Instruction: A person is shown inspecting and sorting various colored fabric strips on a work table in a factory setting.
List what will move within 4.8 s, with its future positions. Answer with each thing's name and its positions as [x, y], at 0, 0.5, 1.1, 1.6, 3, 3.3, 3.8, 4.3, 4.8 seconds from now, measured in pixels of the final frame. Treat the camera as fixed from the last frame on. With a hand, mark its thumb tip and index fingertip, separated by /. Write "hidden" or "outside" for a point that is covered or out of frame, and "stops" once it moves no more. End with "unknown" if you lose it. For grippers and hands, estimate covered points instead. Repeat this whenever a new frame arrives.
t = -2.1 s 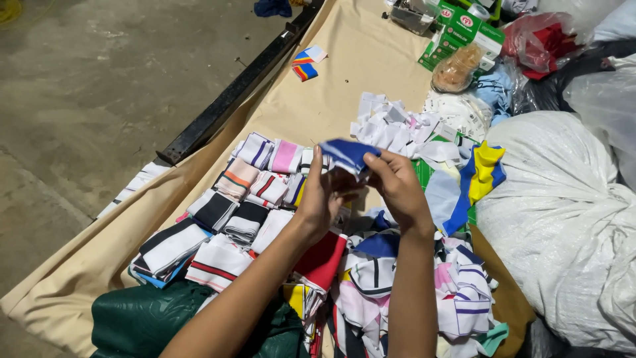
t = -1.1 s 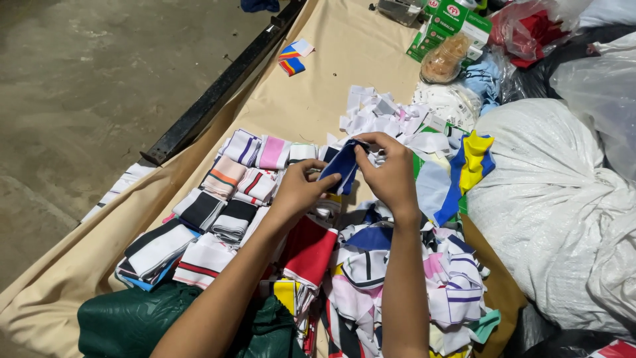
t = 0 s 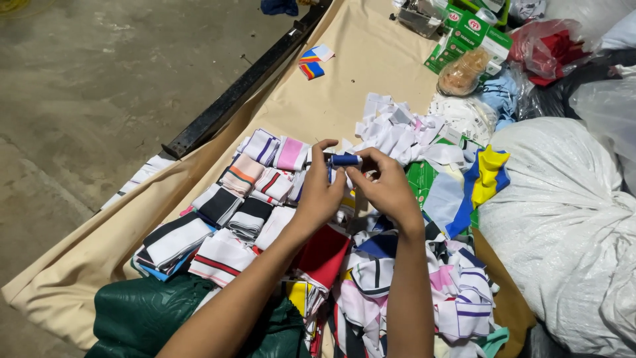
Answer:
blue and white fabric strip: [344, 160] [378, 143] [346, 163] [346, 166] [347, 160] hidden hidden hidden [397, 138]
navy, red and white striped strip: [359, 176] [359, 176] [359, 176] hidden [337, 170] [340, 167] [353, 155] [381, 172] [346, 203]
left hand: [339, 172]/[336, 141] [290, 143]/[293, 130] [339, 189]/[338, 180] [346, 191]/[343, 170] [403, 271]/[406, 267] [388, 304]/[384, 307] [363, 193]/[365, 181] [363, 167]/[366, 164] [359, 182]/[360, 174]
right hand: [348, 171]/[350, 160] [380, 151]/[387, 141] [346, 178]/[347, 166] [355, 163]/[349, 174] [351, 166]/[352, 160] [394, 149]/[394, 146] [396, 145]/[392, 145] [395, 143]/[386, 143] [404, 134]/[399, 133]

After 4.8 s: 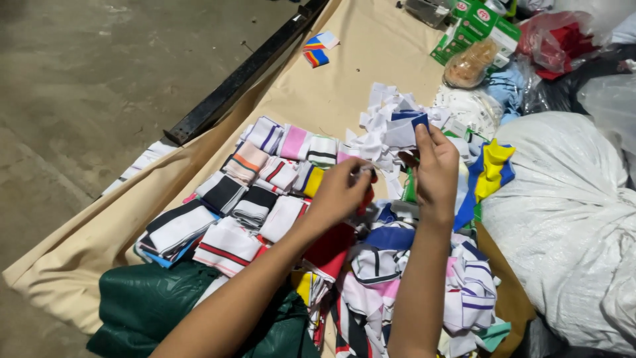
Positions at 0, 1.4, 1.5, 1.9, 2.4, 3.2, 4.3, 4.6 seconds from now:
blue and white fabric strip: [407, 129] [263, 192] [249, 209] [255, 207] stops
navy, red and white striped strip: [366, 194] hidden hidden hidden hidden hidden hidden [376, 217]
blue and white fabric strip: [390, 237] [390, 237] [390, 237] [387, 240] [384, 242] hidden [412, 280] [416, 291]
left hand: [368, 174]/[369, 165] [410, 238]/[404, 221] [408, 247]/[403, 225] [392, 228]/[390, 214] [368, 236]/[371, 226] [393, 256]/[404, 249] [410, 290]/[400, 274] [413, 289]/[408, 270]
right hand: [417, 125]/[411, 124] [261, 206]/[261, 188] [242, 230]/[246, 211] [347, 207]/[349, 199] [372, 249]/[374, 222] [406, 275]/[413, 268] [392, 278]/[424, 274] [420, 282]/[420, 267]

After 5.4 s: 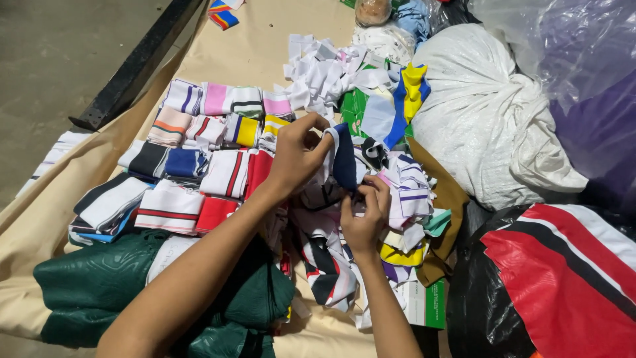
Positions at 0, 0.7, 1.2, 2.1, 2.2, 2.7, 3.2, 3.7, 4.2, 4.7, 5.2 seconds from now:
blue and white fabric strip: [341, 156] [349, 161] [356, 182] [363, 181] [368, 187] [358, 181] [356, 180] [353, 193] [363, 167] [313, 213] [352, 169]
left hand: [333, 135]/[330, 133] [320, 135]/[323, 130] [347, 191]/[345, 188] [364, 186]/[358, 198] [363, 200]/[360, 192] [350, 196]/[351, 189] [350, 175]/[359, 179] [343, 193]/[356, 198] [352, 181]/[365, 143] [360, 160]/[368, 141] [353, 168]/[357, 161]
right hand: [348, 193]/[357, 192] [375, 202]/[369, 206] [364, 191]/[356, 196] [366, 204]/[400, 166] [370, 204]/[397, 168] [371, 195]/[383, 172] [355, 196]/[369, 181] [338, 205]/[355, 189] [347, 210]/[351, 218] [298, 272]/[292, 249] [368, 203]/[375, 179]

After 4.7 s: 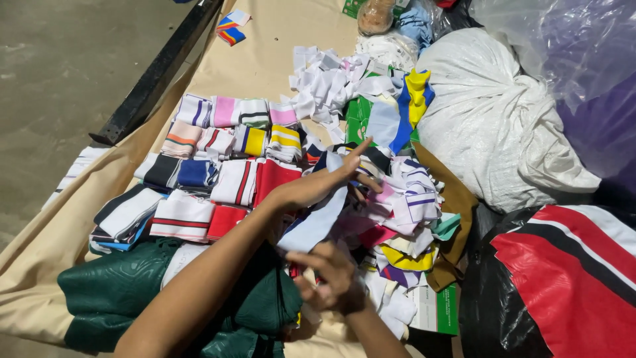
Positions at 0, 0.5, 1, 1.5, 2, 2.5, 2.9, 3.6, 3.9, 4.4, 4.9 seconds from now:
navy, red and white striped strip: [314, 151] [314, 151] [314, 151] [314, 151] [314, 151] [314, 151] [325, 142] [312, 107] [317, 98] [316, 89] [314, 97]
blue and white fabric strip: [318, 217] [357, 172] [352, 185] hidden hidden hidden hidden hidden hidden hidden hidden
pile of loose fabric strips: [383, 219] [383, 219] [386, 220] [398, 219] [404, 217] [417, 223] [414, 208] stops
left hand: [361, 162]/[370, 143] [356, 171]/[360, 164] [360, 172]/[353, 174] [384, 194]/[381, 190] [372, 207]/[352, 193] [354, 222]/[346, 199] [351, 196]/[340, 192] [314, 133]/[311, 127] [322, 135]/[318, 131] [324, 135]/[330, 129] [327, 128]/[335, 131]
right hand: [304, 275]/[298, 252] [372, 205]/[379, 182] [352, 213]/[361, 194] [365, 206]/[371, 194] [360, 208]/[359, 195] [338, 156]/[338, 141] [316, 150]/[322, 142] [320, 142]/[315, 112] [334, 124]/[330, 114] [331, 118]/[320, 105] [326, 118]/[324, 103]

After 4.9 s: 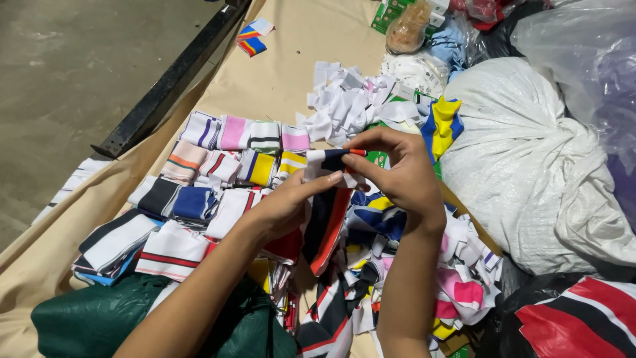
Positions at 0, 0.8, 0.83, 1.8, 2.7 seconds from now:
left hand: [343, 175]/[353, 174] [345, 176]/[350, 165] [342, 179]/[347, 169] [348, 182]/[353, 171] [313, 165]/[321, 165]
right hand: [344, 163]/[343, 147] [340, 160]/[328, 152] [340, 160]/[328, 150] [338, 171]/[328, 159] [331, 184]/[321, 175]

